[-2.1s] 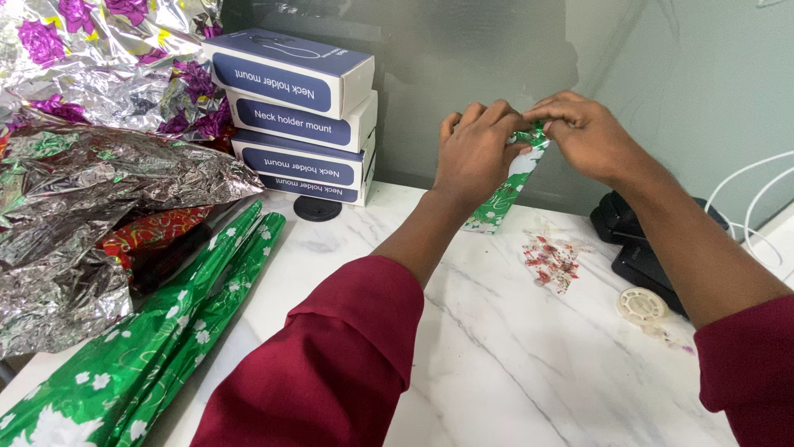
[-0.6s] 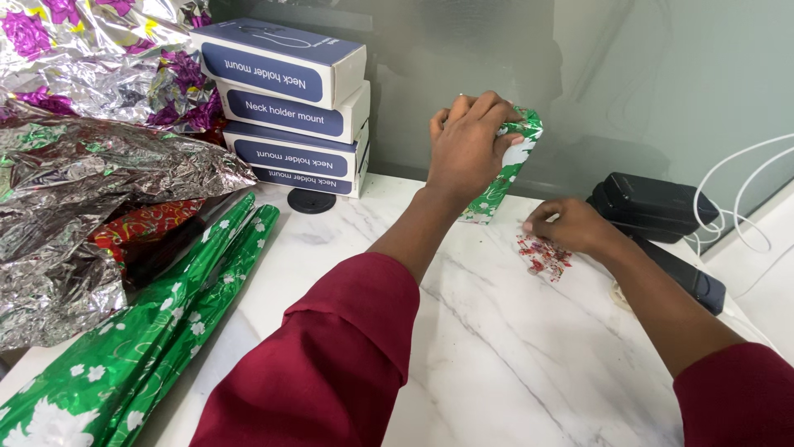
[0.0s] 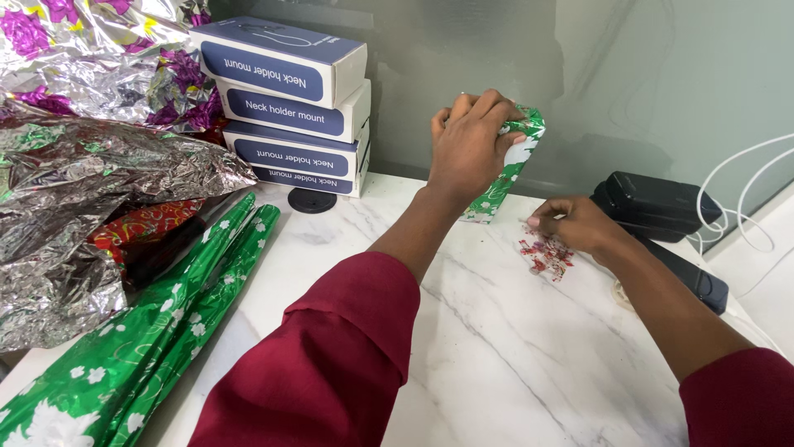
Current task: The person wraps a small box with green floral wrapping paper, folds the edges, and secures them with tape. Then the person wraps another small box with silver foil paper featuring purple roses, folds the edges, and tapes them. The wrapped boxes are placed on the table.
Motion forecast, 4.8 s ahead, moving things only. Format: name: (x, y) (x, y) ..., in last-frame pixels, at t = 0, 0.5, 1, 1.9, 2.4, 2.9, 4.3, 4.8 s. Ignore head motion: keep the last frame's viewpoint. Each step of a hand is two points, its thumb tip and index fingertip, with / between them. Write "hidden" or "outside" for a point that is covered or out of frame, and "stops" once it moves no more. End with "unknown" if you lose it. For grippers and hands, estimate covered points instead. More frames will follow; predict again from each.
small box wrapped in green floral paper: (501, 168) (500, 166) (488, 167) (490, 166) (495, 165) (492, 162) (482, 162) (481, 162)
clear tape piece with red flecks: (532, 231) (553, 157) (539, 123) (550, 128) (553, 124) (561, 100) (494, 108) (491, 107)
left hand: (522, 139)/(521, 122) (520, 133)/(523, 108) (531, 116)/(523, 117) (513, 113)/(520, 117) (517, 112)/(519, 114) (500, 141)/(496, 73) (478, 135)/(486, 105) (495, 122)/(488, 107)
right hand: (526, 222)/(532, 227) (566, 140)/(557, 155) (547, 111)/(539, 123) (587, 129)/(580, 126) (572, 117)/(560, 136) (582, 100)/(584, 105) (504, 116)/(508, 107) (498, 107)/(505, 97)

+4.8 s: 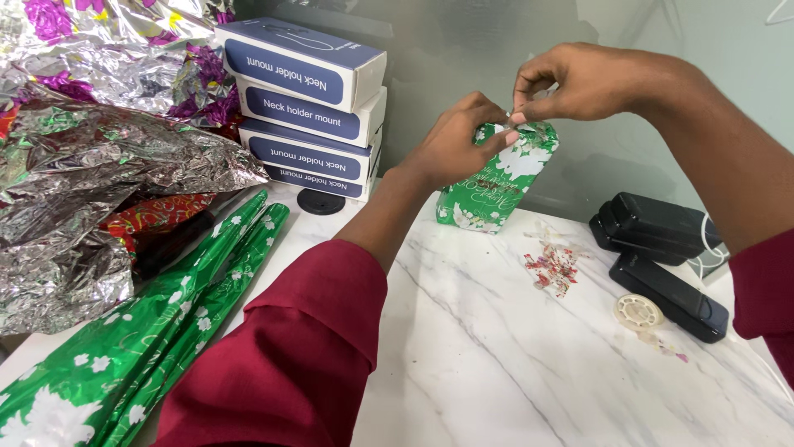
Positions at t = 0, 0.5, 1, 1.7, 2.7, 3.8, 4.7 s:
small box wrapped in green floral paper: (496, 176) (494, 176) (496, 174) (497, 176) (513, 168) (533, 167) (533, 167)
clear tape piece with red flecks: (510, 123) (504, 123) (500, 125) (501, 129) hidden hidden (526, 120)
left hand: (513, 138)/(507, 123) (503, 139)/(505, 122) (505, 142)/(502, 123) (500, 149)/(501, 124) (494, 142)/(499, 122) (573, 146)/(558, 132) (559, 167)/(554, 166)
right hand: (518, 124)/(524, 114) (514, 115)/(520, 108) (507, 114)/(511, 112) (511, 120)/(521, 102) (558, 89)/(561, 109) (593, 119)/(580, 124) (601, 121)/(579, 140)

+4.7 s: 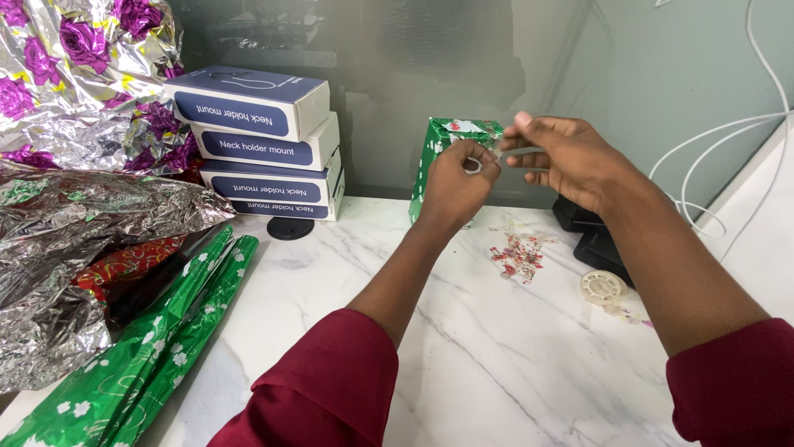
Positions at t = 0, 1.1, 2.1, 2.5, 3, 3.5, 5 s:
clear tape piece: (499, 145) (505, 167) (507, 186) (506, 189) (495, 157) (481, 140) (477, 134)
left hand: (494, 167)/(490, 167) (507, 158)/(500, 155) (504, 159)/(502, 161) (504, 171)/(496, 173) (500, 142)/(494, 111) (478, 123)/(487, 100) (474, 116)/(478, 98)
right hand: (521, 120)/(507, 140) (511, 160)/(519, 126) (514, 174)/(520, 139) (509, 176)/(512, 146) (497, 166)/(496, 156) (484, 156)/(490, 156) (484, 146)/(497, 148)

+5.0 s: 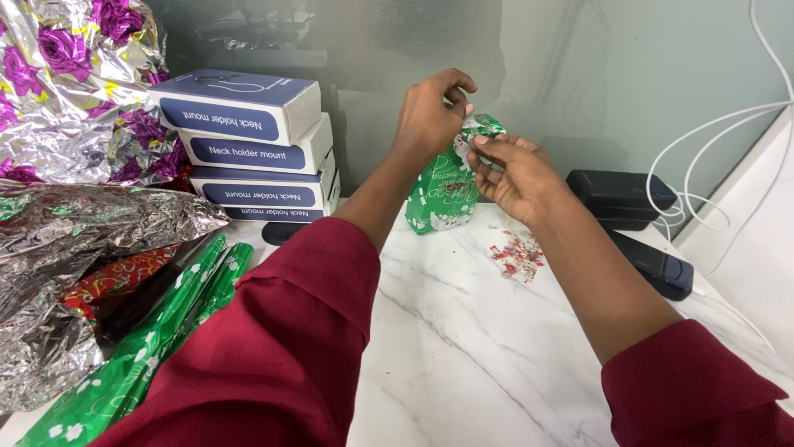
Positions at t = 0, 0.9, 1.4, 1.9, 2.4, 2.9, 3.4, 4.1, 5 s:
small box wrapped in green floral paper: (452, 176) (452, 177) (451, 180) (455, 177) (457, 175) (453, 177) (445, 175) (451, 184) (430, 181)
left hand: (467, 108)/(471, 90) (459, 121)/(453, 110) (453, 125)/(460, 123) (480, 126)/(466, 126) (468, 123)/(465, 125) (466, 126)/(464, 127) (486, 115)/(450, 118) (476, 192)/(468, 130) (385, 187)/(376, 183)
right hand: (478, 139)/(490, 140) (479, 141)/(478, 143) (474, 152)/(489, 151) (486, 147)/(493, 164) (467, 169)/(492, 173) (484, 163)/(487, 178) (472, 150)/(475, 163) (452, 202)/(460, 201) (484, 195)/(489, 188)

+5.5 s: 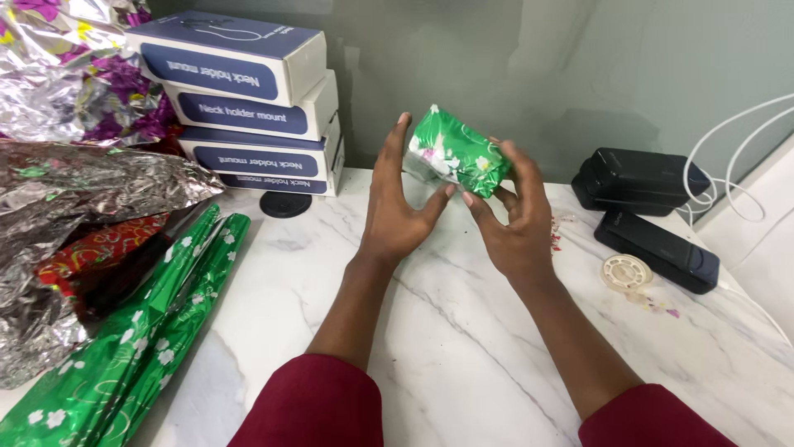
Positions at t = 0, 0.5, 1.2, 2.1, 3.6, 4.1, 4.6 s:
small box wrapped in green floral paper: (452, 155) (446, 192) (452, 205) (454, 197) (450, 202) (450, 202) (465, 196)
clear tape piece with red flecks: hidden hidden hidden (533, 211) (490, 188) (495, 183) (517, 179)
left hand: (453, 189)/(403, 115) (416, 213)/(420, 157) (413, 202)/(430, 189) (426, 194)/(445, 173) (472, 173)/(468, 168) (404, 168)/(409, 158) (421, 158)/(424, 172)
right hand: (465, 198)/(502, 143) (470, 231)/(466, 186) (545, 221)/(544, 213) (537, 215)/(536, 217) (508, 194)/(500, 187) (517, 187)/(509, 177) (528, 179)/(522, 167)

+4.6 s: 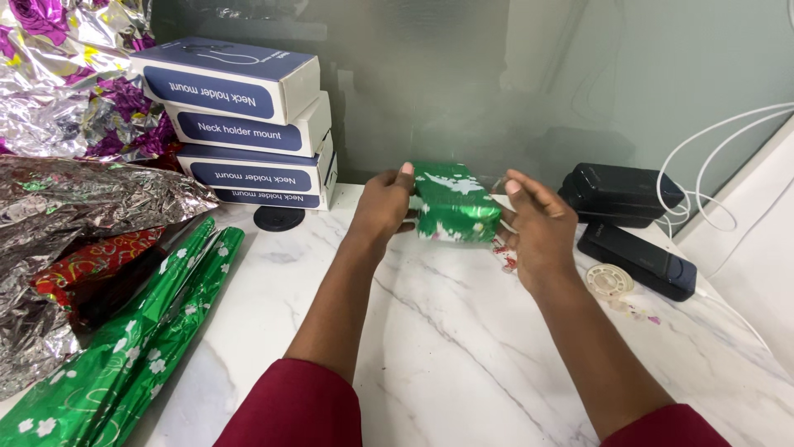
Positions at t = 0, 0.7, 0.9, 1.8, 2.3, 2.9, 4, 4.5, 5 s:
small box wrapped in green floral paper: (452, 201) (456, 163) (449, 162) (443, 162) stops
clear tape piece with red flecks: (500, 185) (537, 124) (508, 124) (465, 124) (461, 120) (459, 110) (452, 115) (450, 122) (450, 125)
left hand: (409, 166)/(413, 180) (456, 147)/(446, 109) (446, 125)/(438, 96) (453, 148)/(431, 92) (465, 128)/(425, 95) (453, 131)/(423, 103) (452, 134)/(426, 103) (434, 121)/(425, 100) (439, 143)/(427, 100)
right hand: (510, 185)/(504, 174) (561, 118)/(558, 109) (529, 119)/(525, 111) (474, 111)/(474, 102) (466, 110)/(462, 105) (479, 52)/(482, 56) (447, 100)/(456, 91) (443, 136)/(468, 92) (460, 129)/(469, 96)

